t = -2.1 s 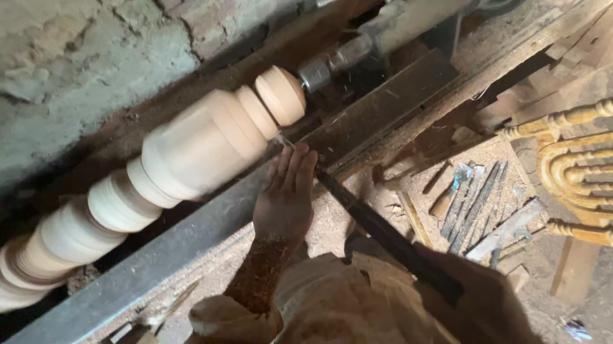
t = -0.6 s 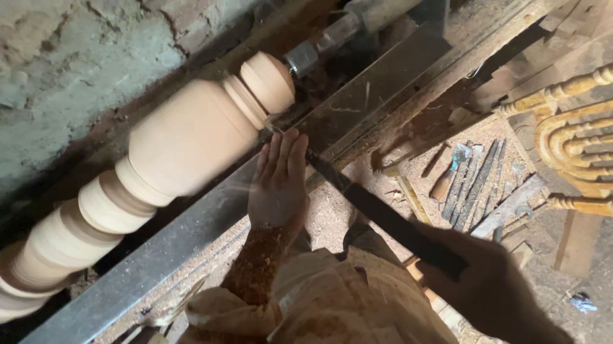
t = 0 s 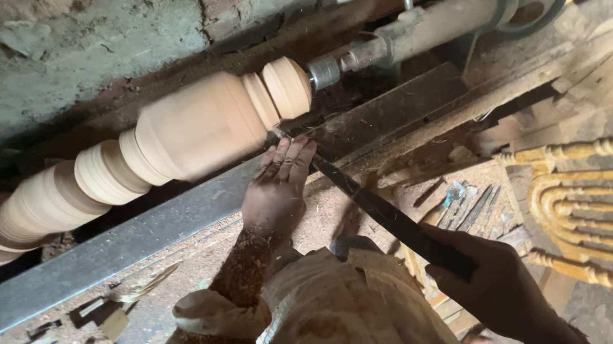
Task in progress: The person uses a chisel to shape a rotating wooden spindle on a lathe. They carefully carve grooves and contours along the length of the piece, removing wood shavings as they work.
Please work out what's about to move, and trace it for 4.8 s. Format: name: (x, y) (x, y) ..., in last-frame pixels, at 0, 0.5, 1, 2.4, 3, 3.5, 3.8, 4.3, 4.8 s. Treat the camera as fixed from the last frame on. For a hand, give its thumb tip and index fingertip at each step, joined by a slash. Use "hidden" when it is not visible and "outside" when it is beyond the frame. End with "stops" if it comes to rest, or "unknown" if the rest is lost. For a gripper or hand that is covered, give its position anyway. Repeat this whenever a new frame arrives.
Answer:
long dark turning chisel: (372, 204) (365, 216) (339, 233) (343, 229) (374, 206) (376, 195) (377, 192) (374, 197) (356, 217)
left hand: (288, 180)/(308, 143) (287, 177)/(306, 145) (290, 177)/(304, 148) (289, 179)/(303, 145) (294, 185)/(304, 139) (313, 189)/(308, 140) (292, 182)/(307, 141) (308, 190)/(305, 143) (290, 188)/(301, 144)
right hand: (433, 273)/(432, 236) (418, 289)/(423, 247) (370, 321)/(388, 279) (377, 318)/(392, 276) (436, 272)/(435, 234) (438, 256)/(436, 222) (439, 248)/(436, 211) (440, 259)/(436, 219) (410, 295)/(412, 253)

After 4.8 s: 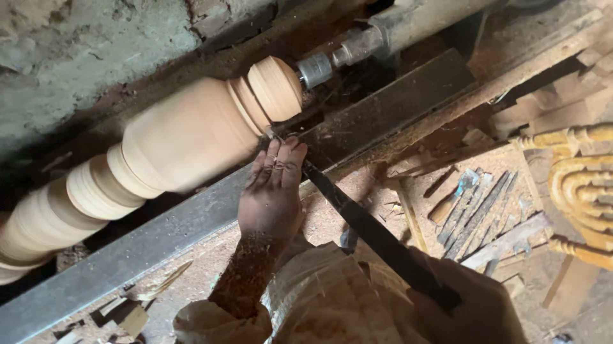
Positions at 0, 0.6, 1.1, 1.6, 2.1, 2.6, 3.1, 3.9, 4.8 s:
long dark turning chisel: (358, 219) (344, 232) (363, 211) (348, 227) (374, 201) (378, 199) (357, 218) (375, 193) (352, 225)
left hand: (289, 191)/(297, 146) (288, 186)/(298, 148) (290, 178)/(299, 144) (287, 174)/(297, 146) (295, 182)/(299, 142) (321, 186)/(300, 139) (276, 173)/(297, 137) (294, 175)/(297, 134) (287, 169)/(298, 137)
right hand: (417, 297)/(419, 253) (381, 322)/(398, 278) (419, 284)/(420, 242) (386, 313)/(402, 269) (446, 271)/(440, 228) (453, 261)/(444, 225) (405, 298)/(414, 254) (440, 249)/(432, 207) (406, 290)/(407, 253)

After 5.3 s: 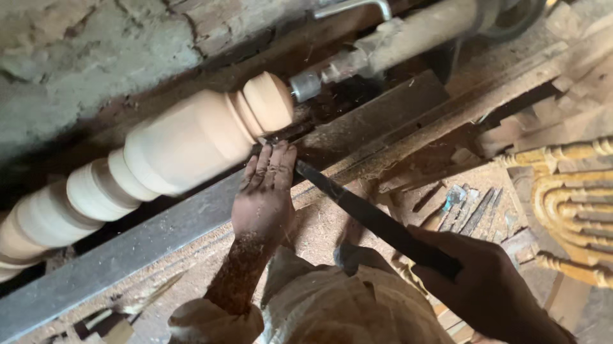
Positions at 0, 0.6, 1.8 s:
left hand: (280, 178)/(289, 147) (290, 176)/(300, 145) (292, 173)/(297, 138)
right hand: (420, 278)/(416, 238) (399, 283)/(406, 249) (410, 273)/(409, 228)

